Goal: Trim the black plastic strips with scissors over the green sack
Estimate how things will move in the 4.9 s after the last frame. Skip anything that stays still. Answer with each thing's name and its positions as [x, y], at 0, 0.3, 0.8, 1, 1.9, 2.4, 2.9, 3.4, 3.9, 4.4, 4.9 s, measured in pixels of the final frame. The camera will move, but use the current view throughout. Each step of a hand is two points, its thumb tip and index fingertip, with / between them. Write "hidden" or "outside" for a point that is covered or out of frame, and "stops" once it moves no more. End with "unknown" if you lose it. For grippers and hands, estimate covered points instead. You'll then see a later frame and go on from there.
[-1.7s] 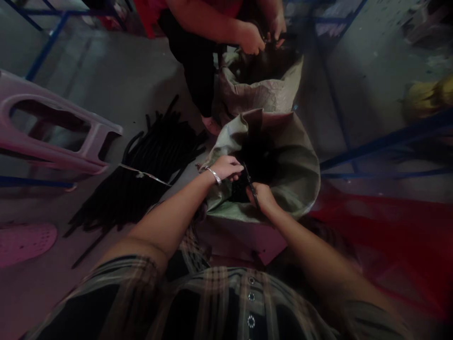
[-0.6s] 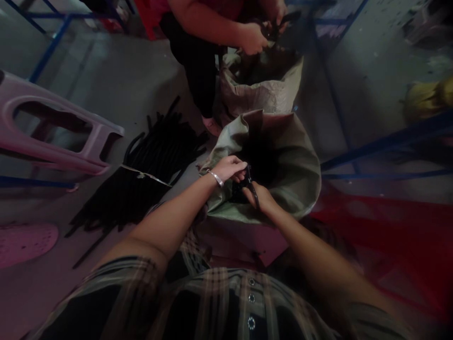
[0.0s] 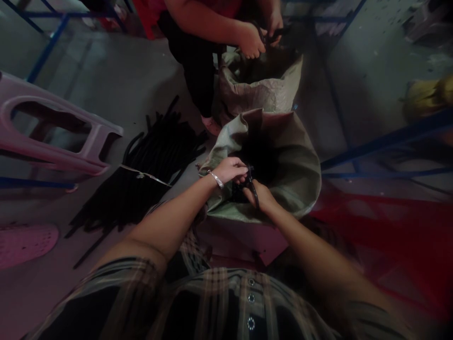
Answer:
black-handled scissors: [252, 187] [252, 188] [251, 187] [254, 184] [266, 177] [254, 168] [260, 163] [269, 165] [255, 185] [257, 188] [246, 184]
left hand: [250, 170]/[247, 170] [248, 169]/[245, 170] [246, 170]/[242, 170] [243, 170]/[242, 167] [248, 168]/[247, 168] [253, 172]/[255, 176] [259, 169]/[260, 170] [190, 118]/[194, 129] [171, 197]/[170, 198] [187, 185]/[185, 182] [188, 185]/[186, 178]
right hand: [245, 189]/[247, 188] [248, 191]/[248, 191] [247, 191]/[248, 196] [249, 186]/[251, 192] [258, 181]/[265, 179] [249, 180]/[254, 177] [258, 175]/[262, 174] [261, 167]/[265, 169] [244, 185]/[249, 181] [248, 186]/[252, 182] [239, 184]/[245, 185]

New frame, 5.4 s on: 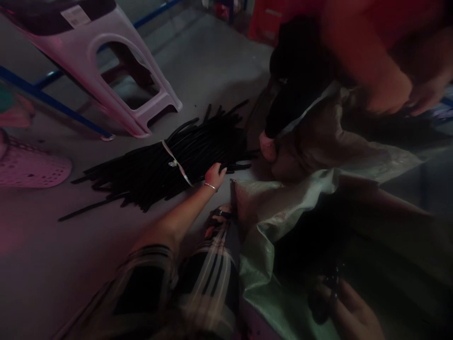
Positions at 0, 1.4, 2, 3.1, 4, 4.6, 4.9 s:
black-handled scissors: [330, 291] outside [419, 316] [398, 303] [342, 291] [329, 288] [340, 293]
black plastic strip: [230, 169] [363, 273] [392, 291] [350, 244] [336, 247] [325, 248] [325, 246]
left hand: [225, 169]/[223, 166] [361, 293]/[360, 268] [396, 312]/[408, 280] [351, 258]/[352, 241] [342, 259]/[337, 250] [329, 257]/[323, 250] [329, 254]/[322, 248]
right hand: [321, 286]/[318, 280] outside/[410, 295] [415, 320]/[369, 280] [397, 309]/[368, 300] [327, 292]/[328, 303] [314, 292]/[317, 304] [325, 295]/[326, 307]

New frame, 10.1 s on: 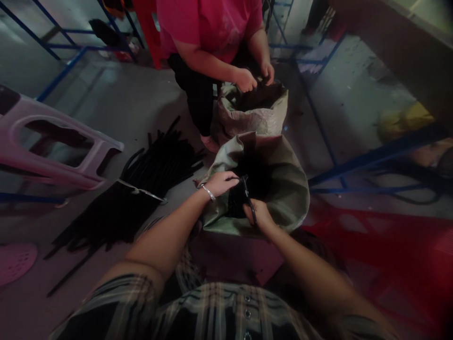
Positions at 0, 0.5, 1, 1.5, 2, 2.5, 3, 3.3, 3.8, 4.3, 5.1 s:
left hand: [239, 181]/[240, 181] [237, 181]/[238, 181] [238, 180]/[238, 181] [239, 185]/[239, 187] [239, 182]/[237, 184] [238, 181]/[235, 186] [237, 178]/[234, 185] [239, 182]/[235, 187] [240, 184]/[236, 190] [238, 183]/[235, 185] [238, 179]/[235, 183]

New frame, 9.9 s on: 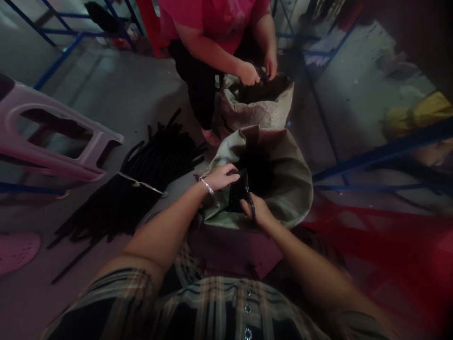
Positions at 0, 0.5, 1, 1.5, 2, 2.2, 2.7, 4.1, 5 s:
black-handled scissors: [248, 194] [248, 197] [249, 199] [249, 196] [249, 196] [249, 198] [254, 202] [249, 193] [249, 197]
left hand: [240, 177]/[239, 175] [242, 181]/[240, 181] [242, 181]/[239, 183] [241, 178]/[237, 182] [240, 176]/[241, 177] [243, 181]/[245, 177] [248, 188]/[249, 168] [240, 176]/[239, 177] [242, 179]/[239, 184]
right hand: [243, 201]/[245, 204] [242, 203]/[245, 203] [245, 202]/[246, 206] [246, 201]/[249, 208] [244, 204]/[247, 205] [245, 204]/[247, 204] [250, 206]/[253, 209] [244, 199]/[245, 200] [245, 201]/[248, 208]

